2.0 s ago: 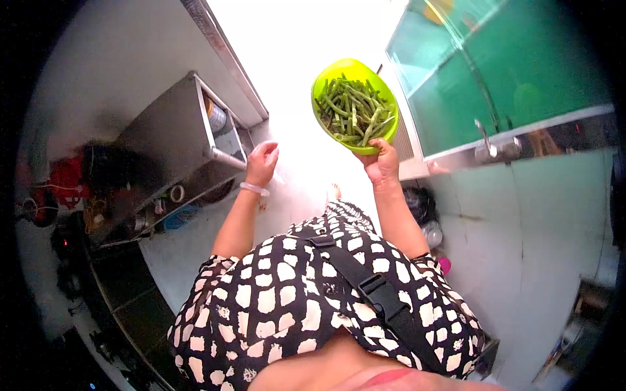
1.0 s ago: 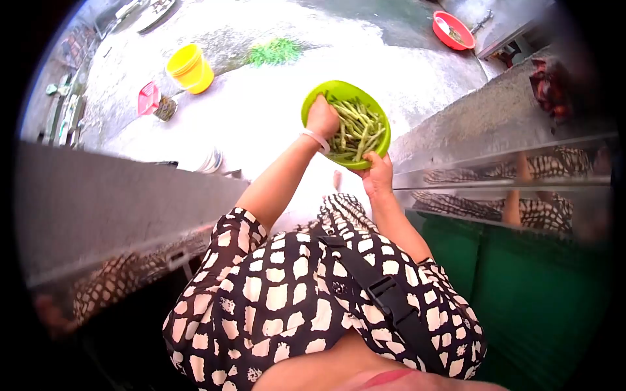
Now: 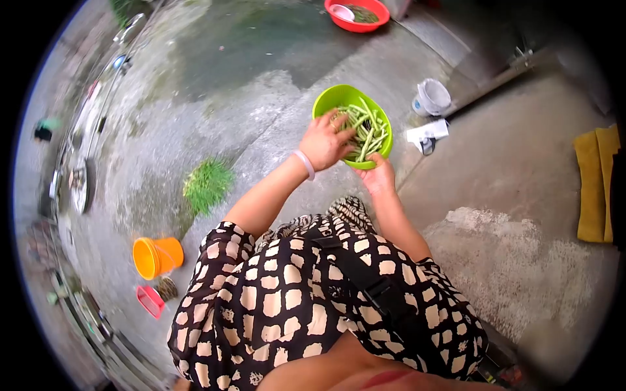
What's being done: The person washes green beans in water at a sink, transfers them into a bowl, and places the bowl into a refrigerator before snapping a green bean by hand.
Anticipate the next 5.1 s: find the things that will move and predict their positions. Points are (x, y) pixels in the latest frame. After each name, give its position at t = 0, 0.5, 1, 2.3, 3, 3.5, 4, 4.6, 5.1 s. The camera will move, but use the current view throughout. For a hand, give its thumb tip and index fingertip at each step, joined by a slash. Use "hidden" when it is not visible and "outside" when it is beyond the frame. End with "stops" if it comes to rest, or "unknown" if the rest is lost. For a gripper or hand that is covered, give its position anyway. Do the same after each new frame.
lime green colander bowl of cut beans: (354, 126) (362, 98) (380, 107) (462, 56) (497, 16) (520, 20) (516, 8) outside outside
left hand: (344, 137)/(349, 120) (269, 97)/(267, 91) (282, 63)/(280, 60) outside outside outside outside outside outside
right hand: (366, 147)/(366, 134) (372, 122)/(376, 113) (375, 125)/(383, 121) (456, 60)/(458, 62) (497, 18)/(497, 19) (520, 21)/(519, 23) (517, 10)/(516, 12) outside outside

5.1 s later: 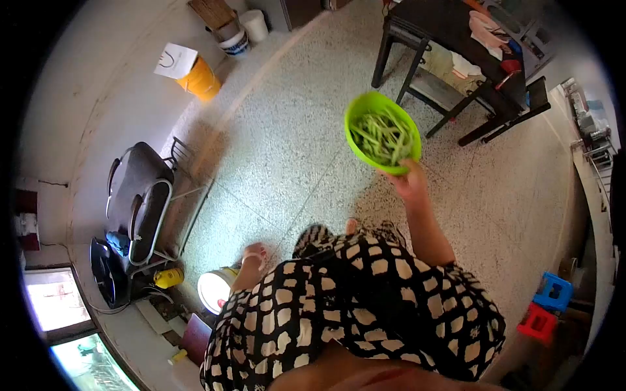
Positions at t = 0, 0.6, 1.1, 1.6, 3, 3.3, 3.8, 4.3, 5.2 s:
lime green colander bowl of cut beans: (382, 134) (341, 26) outside outside outside outside outside outside outside
left hand: (258, 253)/(257, 253) (237, 112)/(239, 113) (266, 74)/(263, 77) (285, 29)/(283, 31) outside outside outside outside outside
right hand: (397, 163)/(395, 154) (352, 35)/(354, 36) outside outside outside outside outside outside outside

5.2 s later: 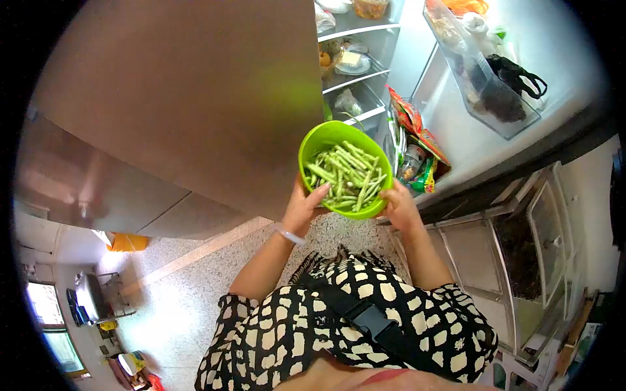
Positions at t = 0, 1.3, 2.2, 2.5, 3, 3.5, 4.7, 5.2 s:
lime green colander bowl of cut beans: (345, 170) (369, 95) (321, 216) (307, 217) (296, 224) (299, 223) (313, 190) (318, 187)
long green bean: hidden hidden (344, 182) (344, 182) (344, 190) (345, 184) (343, 190) (347, 210)
left hand: (326, 190)/(316, 173) (293, 201)/(294, 203) (319, 232)/(316, 225) (310, 233)/(308, 228) (303, 240)/(299, 233) (303, 239)/(301, 233) (303, 211)/(304, 202) (301, 204)/(303, 197)
right hand: (382, 194)/(376, 179) (373, 88)/(370, 87) (338, 228)/(340, 217) (339, 206)/(337, 209) (340, 202)/(339, 200) (355, 177)/(355, 176) (340, 199)/(338, 201) (341, 199)/(342, 203)

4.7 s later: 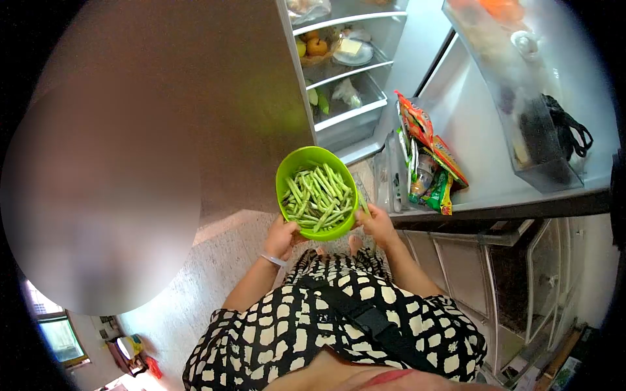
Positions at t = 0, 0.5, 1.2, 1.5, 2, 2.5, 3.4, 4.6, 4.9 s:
lime green colander bowl of cut beans: (317, 194) (323, 197) (336, 81) (340, 25) (349, 31) outside outside hidden hidden
long green bean: (363, 202) (370, 244) (379, 128) (369, 84) (383, 87) (364, 50) (293, 3) (320, 122) (286, 191)
left hand: (300, 226)/(303, 210) (294, 225)/(298, 210) (228, 247)/(234, 242) (234, 227)/(238, 224) (307, 138)/(310, 133) (341, 109)/(338, 104) (299, 161)/(300, 163) (283, 148)/(285, 137) (268, 175)/(274, 165)
right hand: (357, 211)/(353, 211) (359, 219)/(361, 223) (367, 106)/(366, 112) (371, 47)/(369, 53) (381, 52)/(378, 57) (361, 7)/(359, 11) outside (314, 110)/(314, 133) (282, 180)/(288, 195)

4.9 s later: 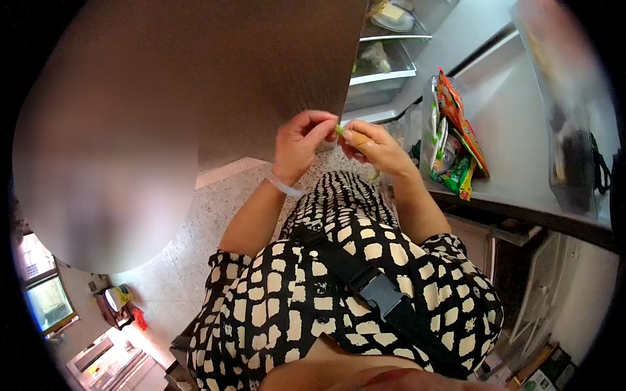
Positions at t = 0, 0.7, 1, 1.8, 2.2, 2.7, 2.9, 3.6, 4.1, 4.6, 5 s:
long green bean: (358, 147) (338, 151) (339, 135) (320, 154) (315, 141) (311, 152) (314, 150) (318, 149) (326, 139) (326, 145) (321, 157)
left hand: (331, 126)/(336, 117) (315, 132)/(317, 129) (309, 140)/(312, 131) (298, 151)/(311, 138) (280, 144)/(280, 140) (303, 154)/(300, 146) (302, 155)/(299, 145) (298, 143)/(302, 154) (307, 159)/(308, 167) (295, 133)/(294, 131) (325, 147)/(326, 145)
right hand: (347, 134)/(347, 149) (331, 124)/(326, 124) (354, 96)/(345, 94) (308, 119)/(297, 119) (323, 143)/(323, 139) (317, 156)/(314, 147) (321, 150)/(320, 143) (334, 150)/(333, 140) (348, 139)/(345, 133) (345, 147)/(345, 145) (334, 137)/(339, 142)

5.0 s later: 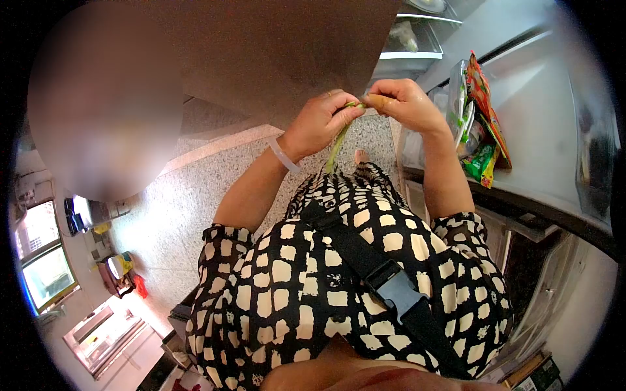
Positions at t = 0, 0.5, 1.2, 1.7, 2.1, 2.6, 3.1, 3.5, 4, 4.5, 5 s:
long green bean: (350, 119) (296, 107) (349, 115) (302, 86) (359, 88) (370, 92) (372, 94) (379, 95) (386, 92) (379, 87) (381, 89)
left hand: (356, 108)/(356, 108) (288, 70)/(298, 72) (332, 114)/(344, 101) (301, 67)/(309, 70) (361, 84)/(364, 84) (374, 85)/(377, 86) (359, 69)/(376, 74) (364, 77)/(374, 74) (374, 94)/(381, 76) (369, 83)/(373, 74) (372, 80)/(378, 74)
right hand: (367, 100)/(370, 106) (349, 116)/(354, 116) (352, 113)/(352, 117) (350, 106)/(350, 114) (379, 84)/(367, 97) (394, 89)/(388, 87) (403, 84)/(392, 84) (396, 88)/(387, 88) (394, 83)/(387, 80) (389, 77)/(380, 72) (397, 77)/(387, 73)

